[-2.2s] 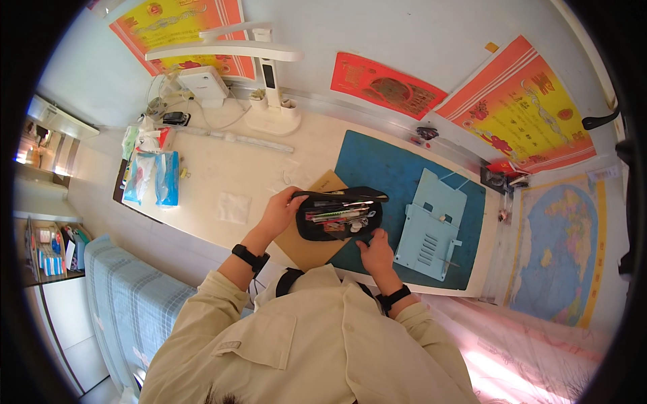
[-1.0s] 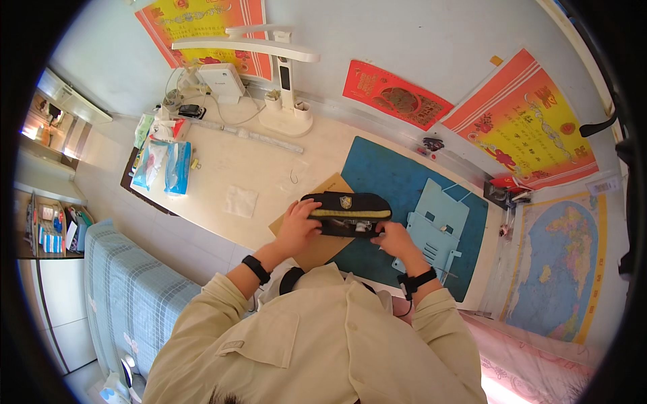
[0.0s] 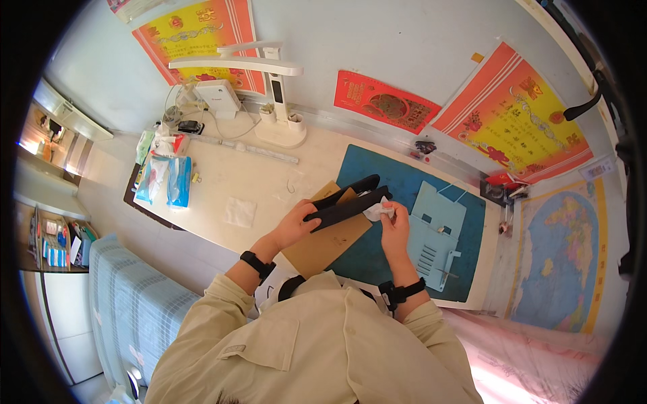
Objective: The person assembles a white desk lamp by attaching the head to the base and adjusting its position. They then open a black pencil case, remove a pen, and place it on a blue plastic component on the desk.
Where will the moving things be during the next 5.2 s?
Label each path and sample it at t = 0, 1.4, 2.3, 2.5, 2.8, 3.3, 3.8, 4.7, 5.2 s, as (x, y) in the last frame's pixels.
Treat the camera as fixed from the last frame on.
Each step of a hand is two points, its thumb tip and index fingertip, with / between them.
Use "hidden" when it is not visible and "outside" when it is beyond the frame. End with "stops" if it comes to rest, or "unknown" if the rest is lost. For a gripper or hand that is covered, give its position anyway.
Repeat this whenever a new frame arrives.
black pencil case with yellow stripe: (346, 204) (348, 214) (338, 227) (337, 226) (331, 227) (312, 226) (332, 221) (357, 160) (349, 141)
crumpled white wipe: (377, 211) (390, 206) (369, 219) (377, 237) (361, 221) (375, 235) (388, 247) (399, 206) (384, 188)
left hand: (320, 219)/(317, 216) (306, 236)/(312, 231) (341, 247)/(359, 233) (343, 250)/(361, 237) (341, 255)/(360, 246) (342, 257)/(358, 250) (334, 248)/(349, 222) (323, 162)/(314, 166) (322, 152)/(316, 145)
right hand: (380, 213)/(387, 205) (391, 210)/(392, 210) (372, 230)/(372, 226) (381, 243)/(380, 242) (365, 224)/(363, 221) (303, 212)/(301, 210) (398, 238)/(394, 236) (395, 176)/(400, 172) (382, 165)/(386, 165)

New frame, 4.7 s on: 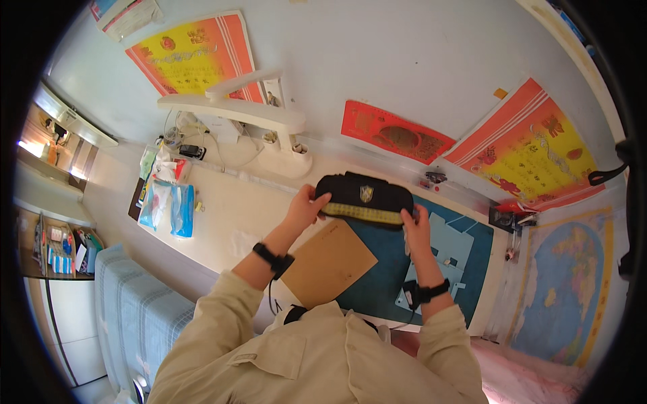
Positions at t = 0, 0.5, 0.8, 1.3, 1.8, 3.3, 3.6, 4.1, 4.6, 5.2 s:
black pencil case with yellow stripe: (365, 200) (356, 171) (353, 162) stops
light blue plastic book stand: (441, 261) (441, 261) (441, 261) (441, 261) (441, 261) (392, 264) (338, 264) (338, 270) (335, 268) (358, 254)
crumpled white wipe: (406, 240) (392, 216) (385, 213) (381, 236) (430, 332) (436, 295) (417, 284) (304, 242) (308, 210) (393, 309)
left hand: (329, 196)/(320, 198) (329, 181)/(322, 172) (323, 172)/(319, 168) (316, 181)/(311, 169) (320, 269)/(320, 261) (340, 263)/(342, 258) (281, 273)/(286, 269) (298, 285)/(301, 278) (301, 282)/(305, 272) (306, 260)/(311, 258)
right hand: (403, 209)/(409, 203) (390, 192)/(395, 190) (380, 191)/(386, 179) (374, 218)/(382, 203) (439, 314)/(437, 312) (437, 278)/(436, 277) (414, 267)/(412, 266) (306, 241)/(306, 239) (313, 214)/(313, 205) (382, 286)/(381, 286)

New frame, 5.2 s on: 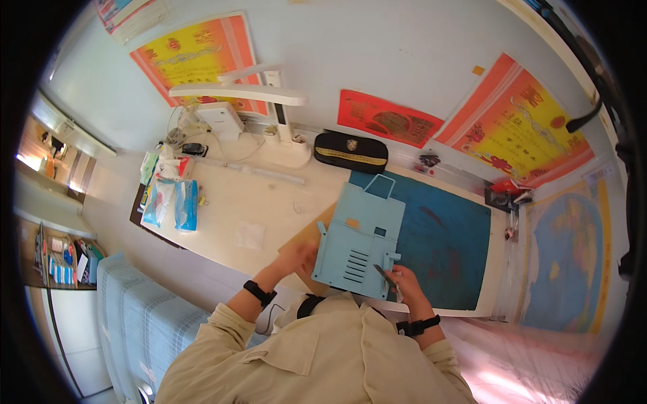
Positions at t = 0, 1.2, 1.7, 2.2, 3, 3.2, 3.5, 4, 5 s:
light blue plastic book stand: (360, 238) (373, 240) stops
crumpled white wipe: (398, 292) hidden (417, 292) (417, 291) hidden hidden hidden hidden (360, 261)
left hand: (309, 248)/(314, 246) (333, 259)/(327, 259) (329, 253)/(322, 250) (379, 273)/(379, 264) (341, 273)/(341, 271) (336, 273)/(336, 271) (338, 274)/(339, 267) (339, 277)/(342, 268) (344, 282)/(346, 275)
right hand: (385, 269)/(385, 270) (399, 280)/(403, 275) (410, 273)/(408, 270) (414, 273)/(413, 270) (395, 281)/(398, 276) (394, 283)/(399, 281) (392, 285)/(396, 285) (387, 283)/(387, 279) (366, 259)/(364, 254)

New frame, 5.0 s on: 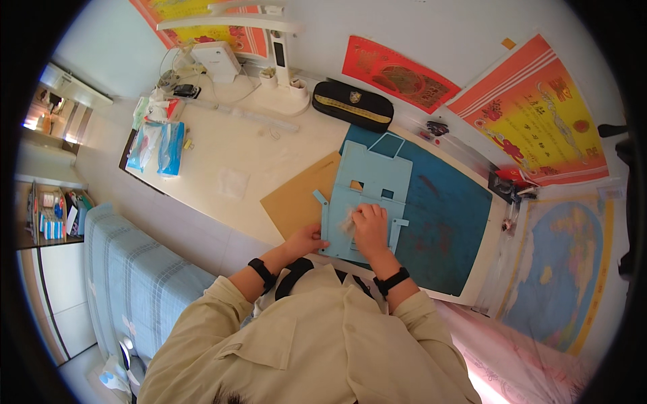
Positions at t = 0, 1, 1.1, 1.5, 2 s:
crumpled white wipe: (348, 223) (341, 220) (347, 194) (348, 242) (331, 240)
right hand: (354, 222)/(353, 216) (343, 217)/(345, 216) (345, 204)/(346, 201) (351, 241)/(349, 236) (334, 243)/(332, 238)

